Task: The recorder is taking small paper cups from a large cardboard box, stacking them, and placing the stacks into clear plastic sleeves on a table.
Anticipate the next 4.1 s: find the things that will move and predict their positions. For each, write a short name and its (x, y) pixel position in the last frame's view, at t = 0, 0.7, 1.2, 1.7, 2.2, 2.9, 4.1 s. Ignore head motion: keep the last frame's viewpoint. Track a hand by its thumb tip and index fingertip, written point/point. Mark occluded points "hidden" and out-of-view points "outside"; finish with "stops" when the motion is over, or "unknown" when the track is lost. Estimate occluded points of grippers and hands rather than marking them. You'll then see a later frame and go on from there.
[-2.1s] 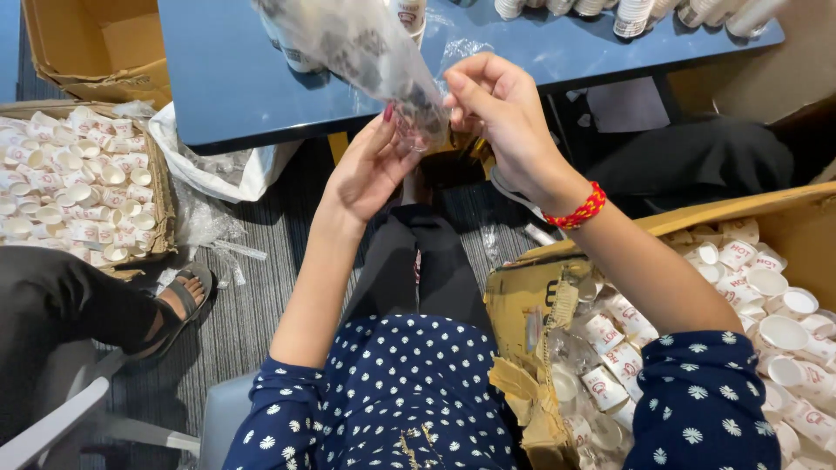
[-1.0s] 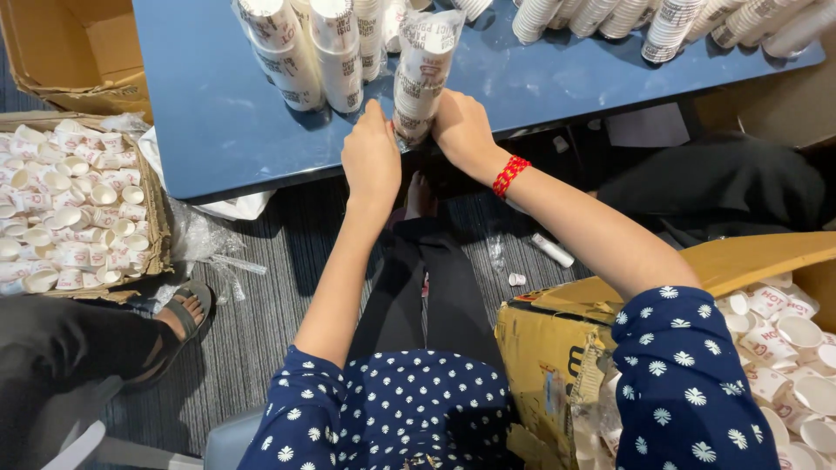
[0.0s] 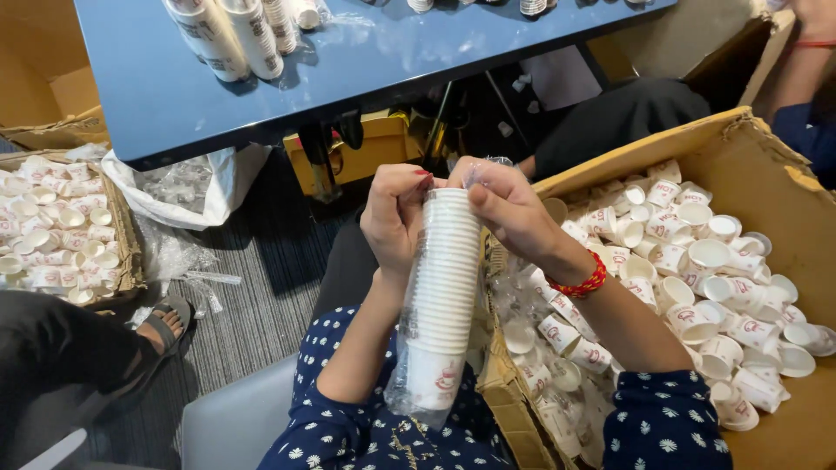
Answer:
clear printed plastic sleeve: (440, 298) (454, 353) (510, 300) (452, 248) (450, 264) (446, 224) (432, 210)
tall stack of paper cups: (443, 298) (458, 360) (512, 303) (453, 261) (450, 268) (447, 229) (432, 211)
left hand: (425, 179)/(420, 177) (439, 201)/(442, 204) (429, 187)/(428, 192) (465, 244)/(429, 163) (464, 256)/(449, 220) (454, 249)/(445, 232) (436, 232)/(427, 180)
right hand: (479, 189)/(457, 201) (493, 270)/(471, 263) (461, 201)/(439, 212) (490, 176)/(480, 194) (497, 197)/(495, 197) (458, 240)/(455, 229) (445, 228)/(431, 207)

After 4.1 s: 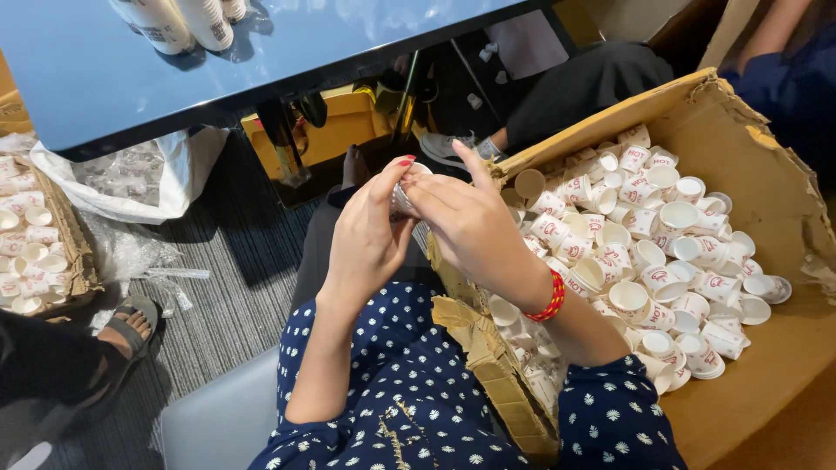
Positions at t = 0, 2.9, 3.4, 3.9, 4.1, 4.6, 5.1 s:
clear printed plastic sleeve: (409, 193) (199, 19) stops
tall stack of paper cups: (409, 195) (199, 19) stops
stack of white paper cups: hidden hidden hidden (527, 254) (533, 245) (567, 239) (552, 241)
left hand: (414, 216)/(402, 162) (249, 49)/(125, 34) (532, 278)/(550, 252) (510, 281)/(506, 267) (534, 276)/(511, 254) (571, 271)/(560, 242) (550, 264)/(551, 221)

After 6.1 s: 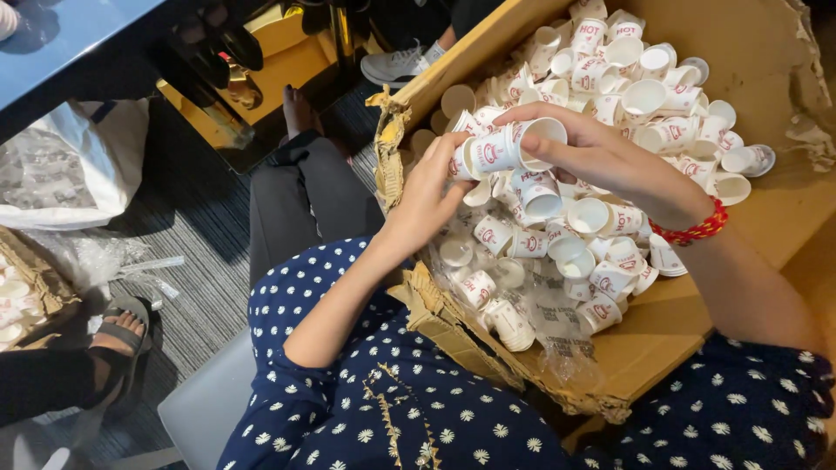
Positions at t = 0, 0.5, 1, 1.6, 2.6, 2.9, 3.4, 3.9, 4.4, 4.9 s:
white paper cup with red print: hidden (524, 179) (499, 125) hidden hidden hidden hidden hidden hidden hidden
short stack of paper cups: hidden hidden hidden hidden hidden hidden hidden (522, 120) (529, 122) (539, 129)
right hand: (523, 142)/(498, 131) (509, 146)/(510, 141) (521, 136)/(529, 103) (485, 177)/(493, 155) (558, 105)/(560, 101) (570, 98)/(573, 92) (583, 96)/(585, 96) (571, 95)/(577, 84) (550, 117)/(549, 112) (549, 121)/(547, 115)

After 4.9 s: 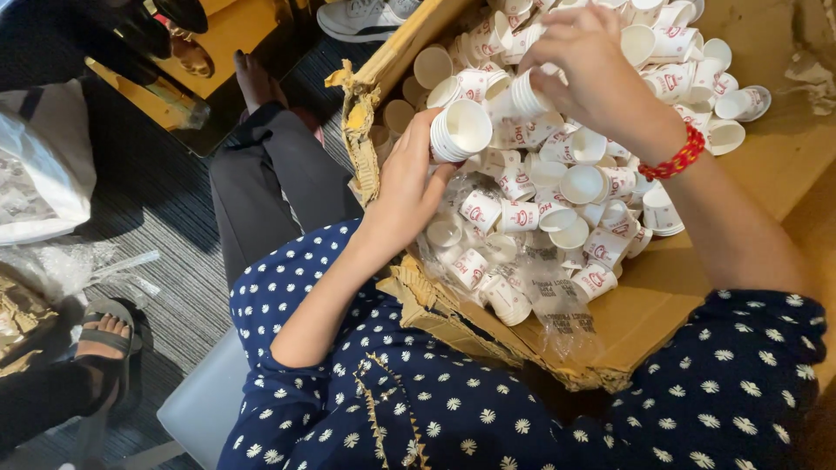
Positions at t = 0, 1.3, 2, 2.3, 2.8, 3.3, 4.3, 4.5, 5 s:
short stack of paper cups: (528, 94) (538, 81) (485, 135) hidden hidden hidden hidden hidden hidden
short stack of paper cups: hidden hidden hidden hidden (534, 37) (495, 96) hidden hidden hidden
white paper cup with red print: hidden hidden hidden hidden hidden hidden hidden outside (504, 94)
right hand: (537, 79)/(534, 72) (554, 65)/(548, 54) (512, 110)/(498, 84) (544, 78)/(543, 56) (553, 74)/(561, 53) (513, 123)/(522, 105) (523, 122)/(536, 115) (559, 36)/(569, 35) (526, 117)/(532, 87)

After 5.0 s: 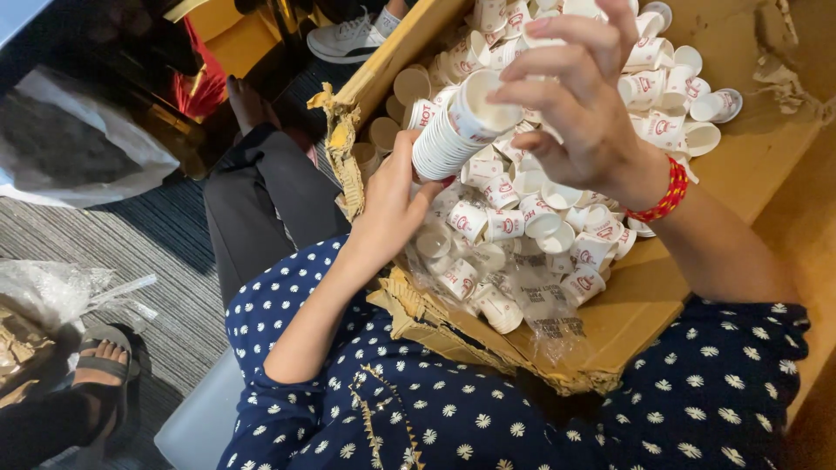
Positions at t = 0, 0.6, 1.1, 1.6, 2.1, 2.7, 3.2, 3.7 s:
stack of white paper cups: (449, 141) (456, 130) (455, 138) (462, 131) (459, 131) (468, 135) stops
white paper cup with red print: hidden hidden hidden hidden (496, 52) (510, 107) hidden hidden
right hand: (503, 129)/(508, 101) (498, 90)/(499, 71) (542, 83)/(543, 90) (519, 63)/(526, 64) (525, 43)/(534, 41) (543, 82)/(549, 96) (558, 76)/(566, 57) (555, 68)/(552, 61)

